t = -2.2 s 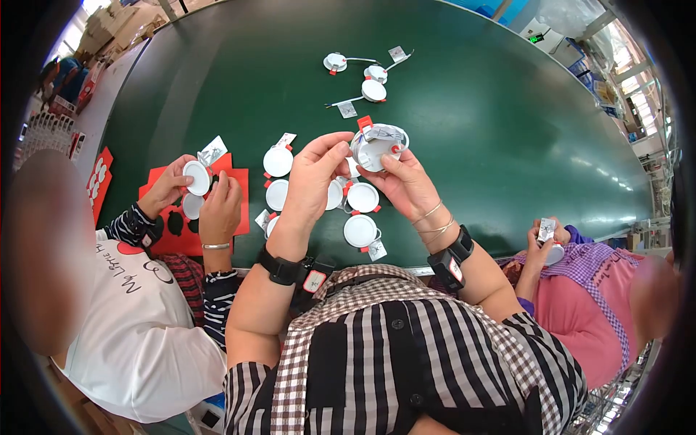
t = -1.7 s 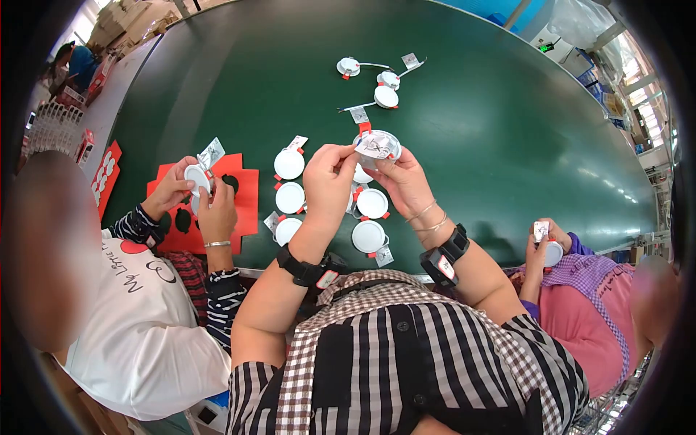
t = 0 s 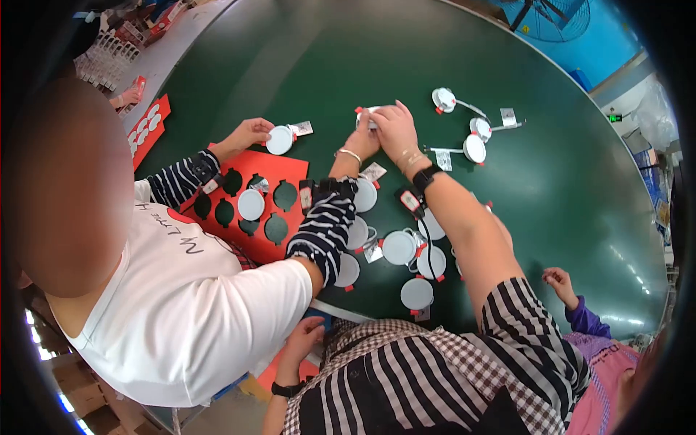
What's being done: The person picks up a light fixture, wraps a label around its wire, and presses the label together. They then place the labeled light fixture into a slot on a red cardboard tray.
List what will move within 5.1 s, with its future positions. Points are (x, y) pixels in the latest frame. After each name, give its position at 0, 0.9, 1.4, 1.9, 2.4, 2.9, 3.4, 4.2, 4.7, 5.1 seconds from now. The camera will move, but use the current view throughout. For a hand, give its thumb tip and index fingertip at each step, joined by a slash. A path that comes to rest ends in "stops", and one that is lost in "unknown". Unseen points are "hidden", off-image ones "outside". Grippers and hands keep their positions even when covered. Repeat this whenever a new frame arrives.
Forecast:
white round light fixture with red clips: (372, 117) (229, 187) stops
white round light fixture with red clips: (364, 194) (371, 200) (435, 239) (445, 246) (454, 247) (454, 255) (461, 252) (468, 272) (394, 184) (359, 171)
left hand: (321, 325)/(321, 318) (333, 330)/(335, 319) (363, 313)/(368, 300) (371, 317)/(374, 307) (375, 313)/(378, 302) (288, 195)/(270, 186) (291, 169)/(260, 164) (454, 275)/(460, 244) (393, 193)/(391, 195) (360, 183)/(341, 176)
right hand: (377, 123)/(371, 115) (384, 205)/(386, 191) (450, 242)/(451, 225) (460, 249)/(460, 233) (468, 251)/(466, 235) (467, 258)/(463, 243) (474, 254)/(469, 240) (482, 273)/(481, 254) (478, 232)/(475, 219) (479, 149)/(479, 137)

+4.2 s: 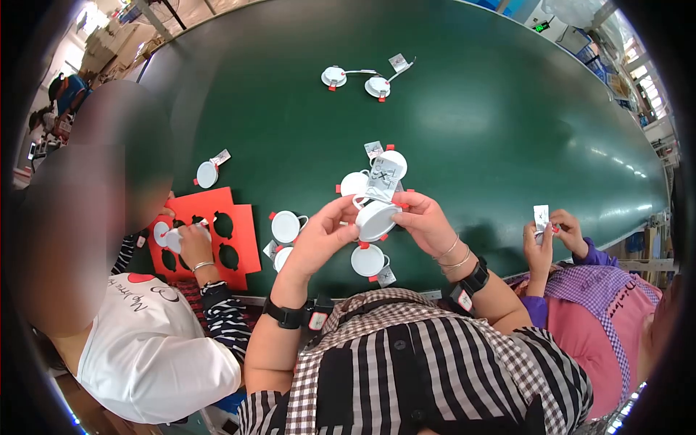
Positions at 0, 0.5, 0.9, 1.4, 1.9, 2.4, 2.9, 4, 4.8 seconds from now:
white round light fixture with red clips: (376, 220) (298, 171) (272, 174) stops
white round light fixture with red clips: (334, 76) (334, 76) (334, 76) (329, 79) (308, 150) (334, 218) (350, 212) (351, 319) (354, 251)
left hand: (357, 227)/(359, 196) (300, 179)/(302, 182) (275, 184)/(261, 184) (291, 202)/(285, 189) (309, 177)/(296, 158) (330, 217)/(328, 206) (298, 205)/(305, 185) (285, 300)/(287, 293) (320, 260)/(328, 259)
right hand: (396, 216)/(388, 198) (389, 179)/(384, 169) (369, 104)/(365, 94) (332, 85)/(324, 71) (304, 165)/(304, 126) (335, 240)/(327, 187) (360, 219)/(342, 201) (365, 317)/(336, 288) (367, 269)/(355, 240)

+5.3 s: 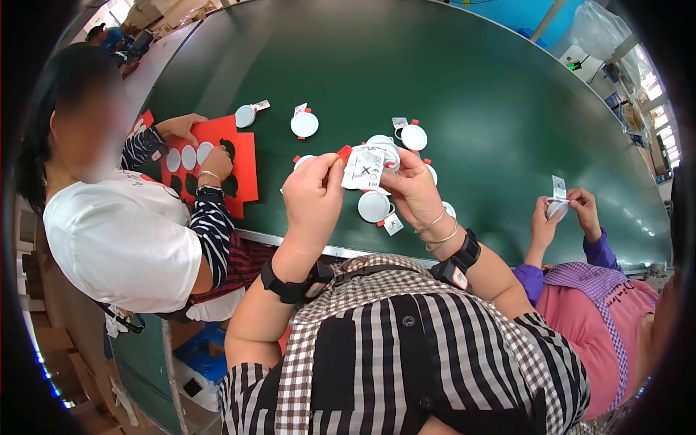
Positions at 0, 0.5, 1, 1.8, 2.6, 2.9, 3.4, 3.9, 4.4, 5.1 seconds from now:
white round light fixture with red clips: (376, 161) (382, 140) (374, 148) (367, 133) (332, 81) (324, 69) (319, 78) stops
left hand: (340, 164)/(338, 158) (351, 160)/(352, 153) (351, 155)/(346, 156) (348, 146)/(343, 131) (291, 277)/(291, 272) (291, 285)/(290, 281) (291, 273)/(289, 269) (299, 266)/(298, 258) (325, 264)/(328, 261) (326, 264)/(326, 262)
right hand: (378, 175)/(376, 148) (385, 157)/(382, 134) (377, 157)/(369, 140) (367, 141)/(364, 128) (339, 83)/(331, 77) (328, 71)/(323, 65) (322, 86)/(315, 78) (333, 166)/(326, 154) (389, 227)/(384, 219) (406, 257)/(404, 252)

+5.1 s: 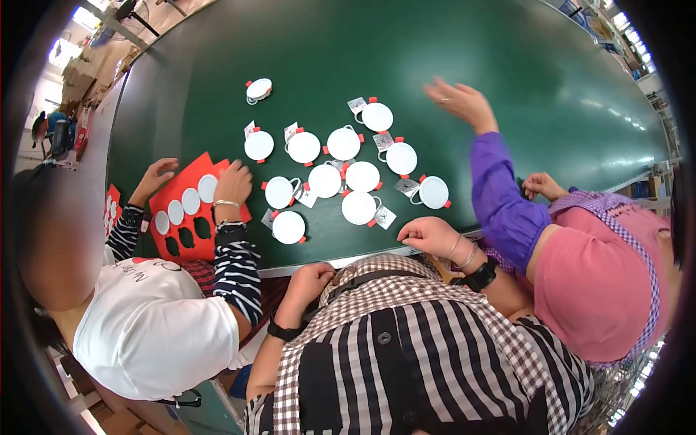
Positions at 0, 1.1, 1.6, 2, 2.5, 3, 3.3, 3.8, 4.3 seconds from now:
left hand: (330, 274)/(331, 272) (320, 262)/(325, 262) (320, 261)/(324, 259) unknown
right hand: (406, 242)/(402, 237) (400, 226)/(394, 217) (397, 218)/(391, 210) (398, 216)/(392, 208) (398, 213)/(392, 206) (399, 211)/(394, 203) (401, 213)/(395, 205) (401, 213)/(397, 206) (405, 206)/(400, 201)

